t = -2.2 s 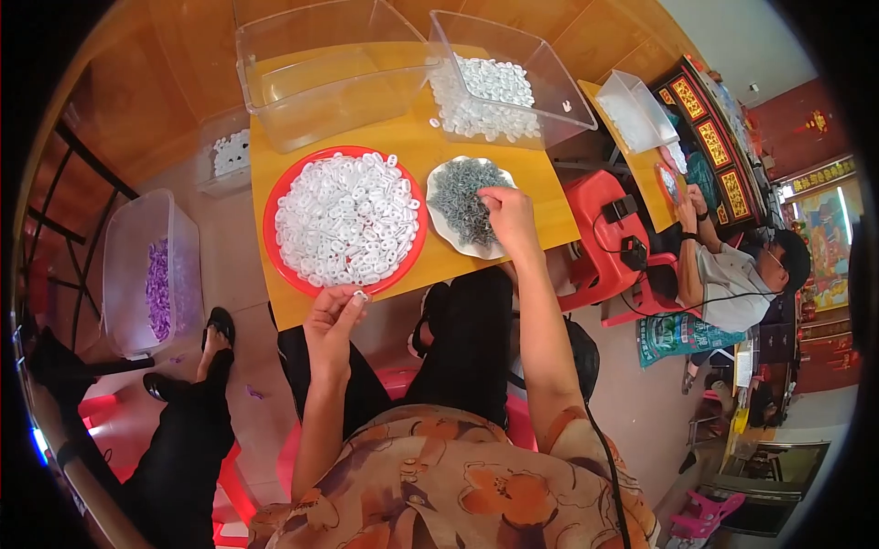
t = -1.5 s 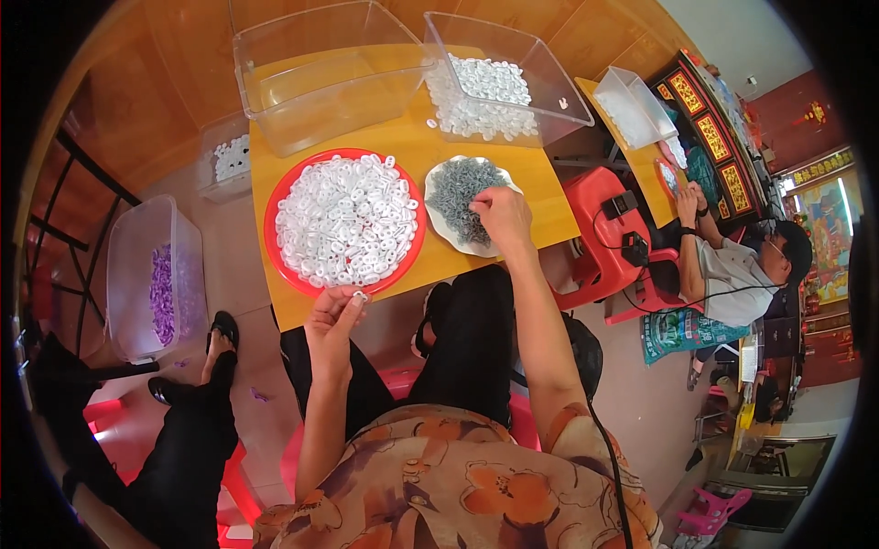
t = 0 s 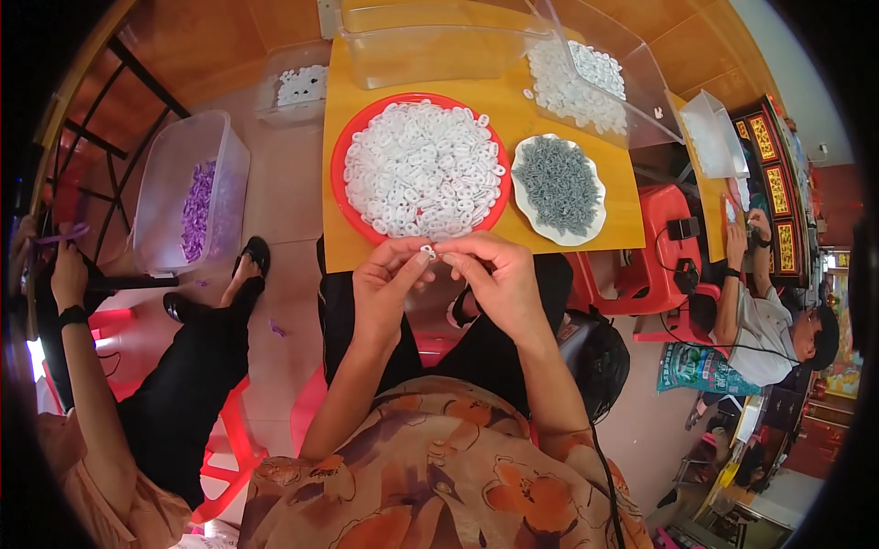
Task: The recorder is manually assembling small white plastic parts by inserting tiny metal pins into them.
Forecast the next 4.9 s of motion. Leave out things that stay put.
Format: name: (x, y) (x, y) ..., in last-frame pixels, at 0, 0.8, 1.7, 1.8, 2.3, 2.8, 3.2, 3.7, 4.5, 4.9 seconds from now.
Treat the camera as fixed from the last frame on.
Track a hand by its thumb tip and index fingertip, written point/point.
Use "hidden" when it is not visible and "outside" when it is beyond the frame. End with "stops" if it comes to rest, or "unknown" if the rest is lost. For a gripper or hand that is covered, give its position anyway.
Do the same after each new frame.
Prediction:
small white plastic part: (427, 253) (424, 254) (421, 255) (414, 247) (400, 243) (404, 244) (396, 245) (403, 239) (398, 232) (411, 261)
small white oval plastic part: hidden hidden hidden hidden hidden (436, 202) (423, 226) (411, 241) (433, 233) (416, 262)
left hand: (422, 266)/(425, 254) (422, 268)/(423, 256) (417, 267)/(420, 256) (408, 262)/(412, 252) (394, 258)/(398, 248) (398, 259)/(402, 247) (386, 262)/(393, 247) (397, 257)/(401, 250) (395, 249)/(397, 236) (399, 262)/(413, 263)
right hand: (453, 269)/(445, 259) (443, 266)/(439, 244) (450, 247)/(450, 227) (451, 217)/(452, 201) (436, 190)/(438, 179) (447, 210)/(440, 205) (437, 231)/(425, 226) (420, 249)/(411, 237) (441, 249)/(433, 233) (436, 269)/(419, 258)

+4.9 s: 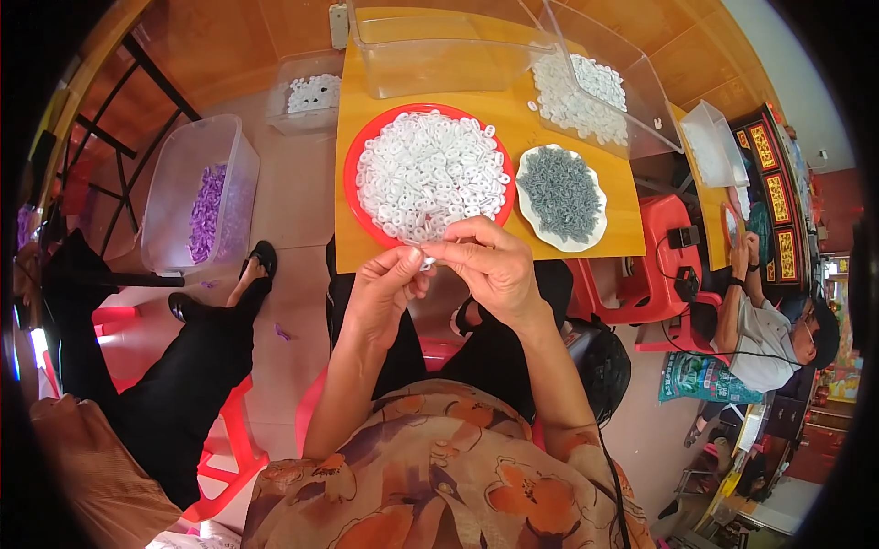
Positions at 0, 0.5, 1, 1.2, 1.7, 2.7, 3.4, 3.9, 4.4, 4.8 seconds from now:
small white plastic part: (423, 259) (423, 248) (422, 250) (423, 250) (426, 253) (432, 261) (431, 285) (420, 277) (438, 277) (458, 275)
small white oval plastic part: (429, 259) (427, 245) (446, 239) (440, 243) (434, 248) (438, 257) (436, 282) (423, 273) (446, 278) (463, 274)
left hand: (412, 261)/(425, 262) (417, 263)/(420, 253) (424, 268)/(417, 239) (426, 268)/(417, 237) (428, 270)/(414, 239) (432, 277)/(427, 270) (433, 307)/(446, 280) (425, 292)/(437, 277) (438, 292)/(450, 277) (456, 294)/(464, 273)
right hand: (446, 267)/(432, 256) (439, 271)/(434, 251) (454, 254)/(448, 240) (449, 257)/(442, 241) (445, 263)/(439, 250) (449, 271)/(443, 271) (451, 290)/(436, 293) (439, 287)/(431, 294) (479, 284)/(454, 293) (478, 290)/(459, 296)

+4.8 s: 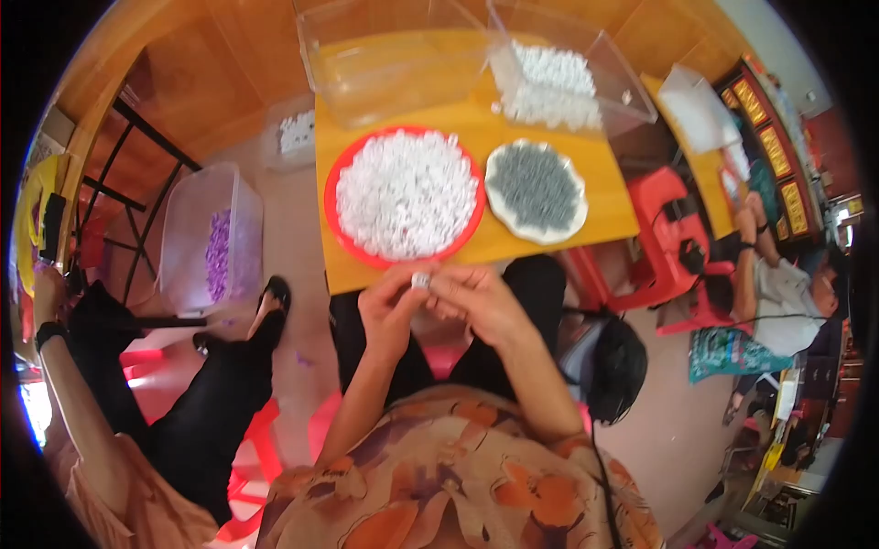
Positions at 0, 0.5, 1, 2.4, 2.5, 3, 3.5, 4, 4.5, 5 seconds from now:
small white plastic part: (419, 281) (453, 343) hidden hidden hidden hidden hidden hidden hidden hidden
small white oval plastic part: (423, 280) (457, 338) hidden hidden hidden hidden hidden hidden hidden hidden
small white plastic part: hidden hidden hidden hidden (391, 245) (411, 270) (415, 270) (408, 269) stops
left hand: (421, 299)/(425, 279) (389, 281)/(393, 265) (396, 284)/(391, 277) (398, 276)/(390, 260) (390, 271)/(383, 252) (401, 278)/(406, 273) (403, 279)/(407, 272) (398, 278)/(403, 270) stops
right hand: (436, 292)/(422, 300) (468, 338)/(466, 334) (467, 211)/(464, 208) (418, 223)/(424, 223) (405, 251)/(408, 251) (523, 207)/(523, 202) (540, 200)/(539, 196) (543, 201)/(542, 199) (496, 168)/(497, 168) (503, 138)/(508, 136)

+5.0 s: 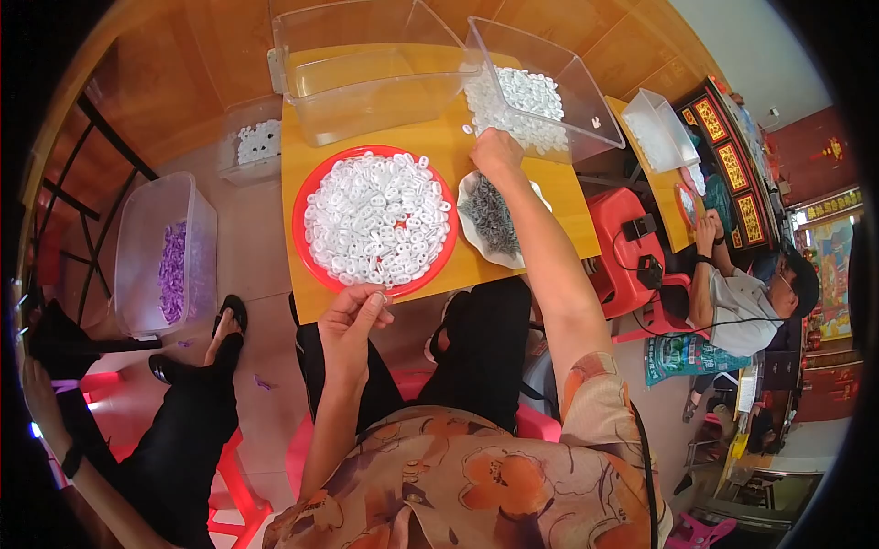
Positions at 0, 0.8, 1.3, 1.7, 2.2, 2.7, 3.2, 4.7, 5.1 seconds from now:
right hand: (477, 159)/(482, 158) (403, 300)/(395, 286) (402, 307)/(392, 282) (400, 308)/(390, 283) (397, 307)/(403, 289) (401, 308)/(400, 302) (403, 310)/(402, 305) (425, 249)/(422, 246) (408, 210)/(403, 198)

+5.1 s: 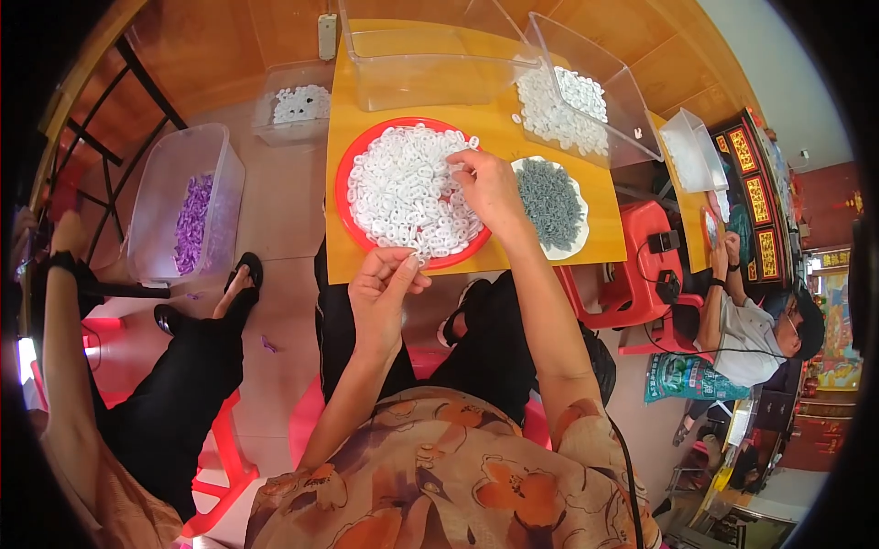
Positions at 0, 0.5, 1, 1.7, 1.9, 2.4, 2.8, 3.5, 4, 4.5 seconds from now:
small white plastic part: (419, 258) (423, 258) (420, 260) (430, 268) (432, 268) (428, 271) (430, 267) (435, 268) (446, 269) (456, 294)
small white oval plastic part: hidden hidden hidden (449, 268) (449, 265) (445, 261) (446, 257) (441, 267) (455, 267) (461, 287)
left hand: (411, 270)/(413, 264) (414, 272)/(416, 266) (414, 272)/(414, 265) (422, 279)/(421, 274) (423, 279)/(421, 274) (420, 281)/(419, 274) (424, 277)/(422, 270) (430, 282)/(426, 276) (440, 285)/(434, 276) (452, 303)/(461, 276)
right hand: (461, 184)/(456, 172) (457, 176)/(450, 167) (441, 172)/(458, 180) (457, 275)/(442, 261) (458, 273)/(442, 260) (452, 275)/(440, 252) (453, 269)/(445, 252) (451, 279)/(443, 266) (463, 283)/(453, 264) (476, 298)/(494, 288)

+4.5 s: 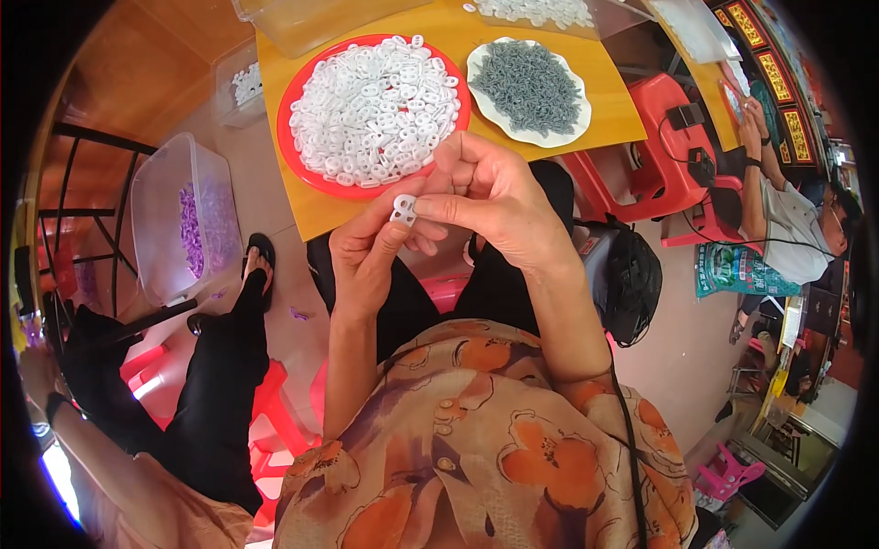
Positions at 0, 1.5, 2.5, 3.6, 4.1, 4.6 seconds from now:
small white plastic part: (401, 215) (376, 211) hidden hidden hidden hidden
small white oval plastic part: (405, 205) (380, 205) hidden hidden hidden hidden
left hand: (405, 228)/(412, 191) (374, 224)/(394, 200) (374, 204)/(391, 205) (357, 198)/(375, 196) (367, 200)/(371, 187) (368, 200)/(373, 187)
right hand: (419, 214)/(444, 194) (397, 222)/(397, 248) (454, 86)/(457, 82) (402, 119)/(392, 115) (406, 108)/(404, 104) (403, 119)/(408, 114)

